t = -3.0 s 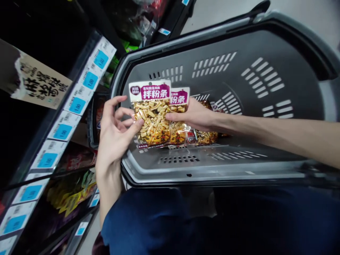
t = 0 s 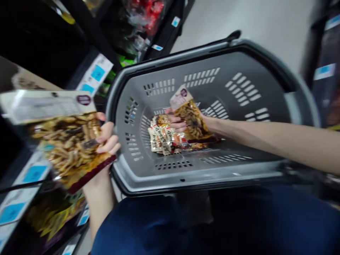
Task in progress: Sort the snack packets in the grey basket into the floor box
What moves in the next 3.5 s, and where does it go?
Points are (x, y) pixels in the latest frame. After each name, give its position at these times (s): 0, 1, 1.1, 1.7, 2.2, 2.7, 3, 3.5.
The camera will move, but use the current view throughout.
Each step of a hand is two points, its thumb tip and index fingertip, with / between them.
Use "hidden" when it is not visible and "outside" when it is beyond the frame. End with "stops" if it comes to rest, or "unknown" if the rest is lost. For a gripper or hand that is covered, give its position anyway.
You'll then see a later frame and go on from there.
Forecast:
purple-and-white noodle snack packet: hidden (88, 126) (117, 132) (141, 124) (140, 130) (150, 141) (148, 135) hidden
purple-and-white noodle snack packet: (173, 125) (190, 115) (192, 114) (173, 113) (159, 129) (160, 137) (158, 129) (155, 126)

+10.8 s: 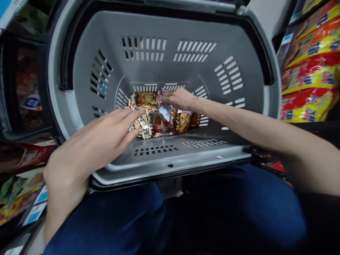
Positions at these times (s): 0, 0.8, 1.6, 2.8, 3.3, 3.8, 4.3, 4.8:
light blue seaweed roll packet: hidden (141, 68) (144, 93) (145, 98) (145, 98) (146, 97) (149, 89) (151, 87)
left hand: (141, 129)/(145, 111) (129, 113)/(126, 106) (131, 120)/(128, 130) (131, 122)/(126, 134) (131, 122)/(125, 134) (130, 120)/(125, 131) (136, 132)/(130, 112) (132, 138)/(129, 108)

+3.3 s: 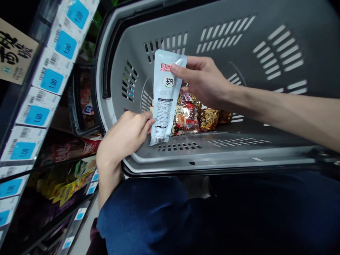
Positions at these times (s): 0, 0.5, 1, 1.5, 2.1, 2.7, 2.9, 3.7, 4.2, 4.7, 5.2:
light blue seaweed roll packet: (166, 96) (166, 95) (170, 87) (172, 84) (171, 84) (173, 92) (169, 77) (171, 79) (170, 79) (169, 79) (166, 80)
left hand: (154, 120)/(149, 130) (153, 118)/(149, 128) (159, 128)/(153, 110) (155, 134)/(152, 107) (155, 135)/(150, 109) (157, 132)/(159, 104) (149, 127)/(153, 98) (153, 134)/(154, 84) (153, 136)/(155, 85) (152, 135)/(154, 84) (154, 134)/(158, 86)
right hand: (169, 67)/(168, 73) (171, 58)/(175, 76) (180, 48)/(179, 65) (185, 44)/(183, 59) (177, 59)/(178, 67) (174, 74)/(175, 76) (166, 84)/(165, 79) (163, 85)/(168, 86) (163, 83)/(168, 87) (171, 60)/(175, 87) (168, 66)/(172, 86)

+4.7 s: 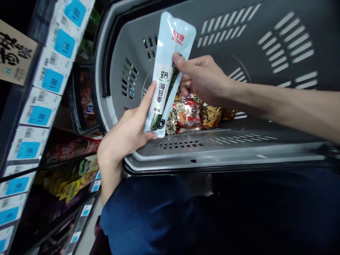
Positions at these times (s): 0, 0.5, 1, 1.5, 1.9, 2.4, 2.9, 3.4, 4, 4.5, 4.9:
light blue seaweed roll packet: (168, 75) (166, 76) (165, 81) (165, 81) (164, 81) (164, 81) (173, 83) (163, 76) (151, 76) stops
left hand: (153, 133)/(154, 81) (154, 132)/(157, 82) (153, 131)/(158, 84) (152, 131)/(157, 83) (153, 131)/(157, 83) (153, 131)/(150, 81) (163, 137)/(157, 76) (154, 112)/(147, 78) (150, 108)/(132, 60) stops
right hand: (170, 55)/(175, 84) (167, 61)/(172, 83) (165, 84)/(164, 81) (165, 84)/(164, 82) (165, 83)/(164, 82) (165, 81)/(165, 81) (168, 70)/(172, 75) (155, 85)/(163, 92) (157, 90)/(158, 92) stops

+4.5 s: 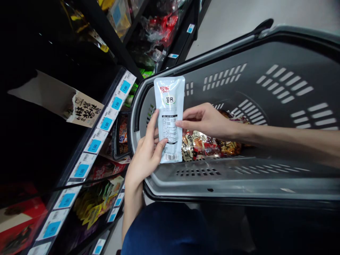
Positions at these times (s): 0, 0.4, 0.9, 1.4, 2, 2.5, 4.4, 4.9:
light blue seaweed roll packet: (170, 119) (170, 119) (170, 119) (170, 120) (170, 119) (178, 111) hidden hidden
left hand: (170, 140)/(158, 110) (170, 139)/(157, 109) (169, 140)/(157, 110) (168, 139)/(157, 110) (168, 138)/(157, 110) (175, 143)/(166, 121) unknown
right hand: (175, 129)/(176, 128) (175, 129)/(175, 128) (175, 129)/(176, 129) (175, 129)/(176, 129) (175, 128)/(176, 129) (175, 121)/(175, 120) unknown

